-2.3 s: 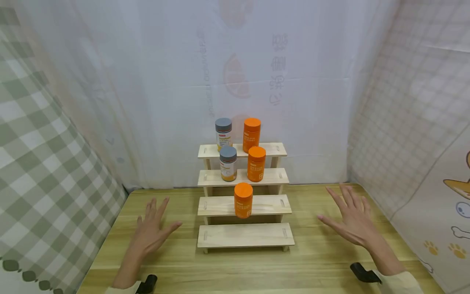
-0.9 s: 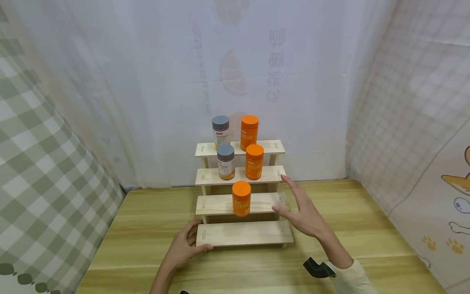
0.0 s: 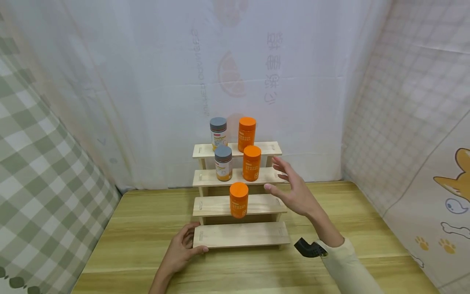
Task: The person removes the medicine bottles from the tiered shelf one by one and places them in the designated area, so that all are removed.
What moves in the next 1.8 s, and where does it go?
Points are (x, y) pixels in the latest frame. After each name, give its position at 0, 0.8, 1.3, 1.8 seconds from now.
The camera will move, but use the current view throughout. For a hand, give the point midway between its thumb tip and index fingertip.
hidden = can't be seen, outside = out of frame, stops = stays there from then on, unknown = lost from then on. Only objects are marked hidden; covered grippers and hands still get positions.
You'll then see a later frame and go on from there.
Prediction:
right hand: (274, 171) (272, 139) (265, 131) (254, 127)

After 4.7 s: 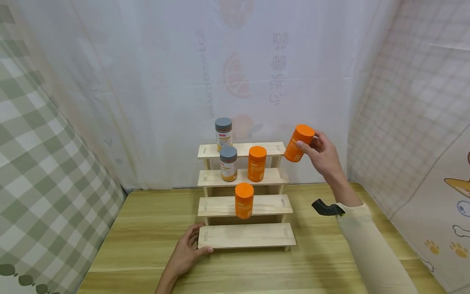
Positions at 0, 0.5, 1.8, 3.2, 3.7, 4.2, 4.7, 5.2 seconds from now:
orange medicine bottle: (299, 143) (307, 154) (314, 181) (316, 194) stops
right hand: (307, 137) (316, 148) (323, 176) (325, 190) (328, 186) (331, 178) (328, 167) (314, 158)

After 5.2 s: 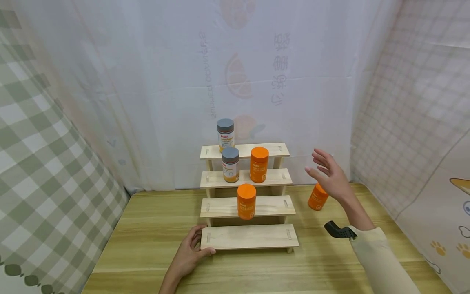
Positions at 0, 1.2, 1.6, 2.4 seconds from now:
right hand: (316, 159) (280, 138) (267, 134) (244, 126)

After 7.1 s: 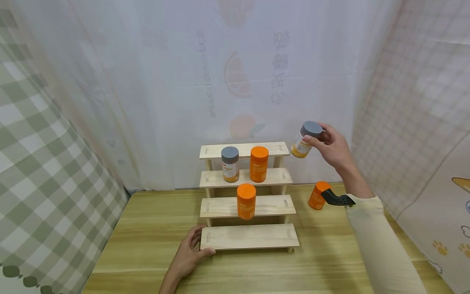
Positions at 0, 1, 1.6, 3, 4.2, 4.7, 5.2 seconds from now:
gray-capped bottle with white label: (306, 140) (331, 158) (346, 173) (341, 196) stops
right hand: (314, 130) (341, 149) (358, 165) (350, 189) (350, 185) (348, 176) (341, 170)

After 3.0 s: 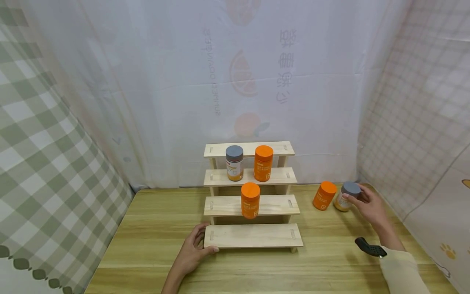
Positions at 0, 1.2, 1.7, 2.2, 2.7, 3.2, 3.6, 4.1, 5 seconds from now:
right hand: (355, 190) (355, 185) (354, 177) (347, 171) (330, 168) (313, 166) (301, 163) (285, 161) (266, 159)

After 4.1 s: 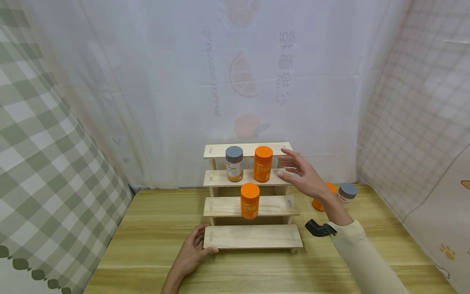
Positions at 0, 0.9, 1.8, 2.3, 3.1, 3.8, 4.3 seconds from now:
orange medicine bottle: (263, 164) (262, 164) (266, 162) (277, 162) (299, 166) (316, 173) (323, 180)
right hand: (285, 162) (266, 159) (270, 155) (282, 156) (305, 161) (323, 167) (331, 176)

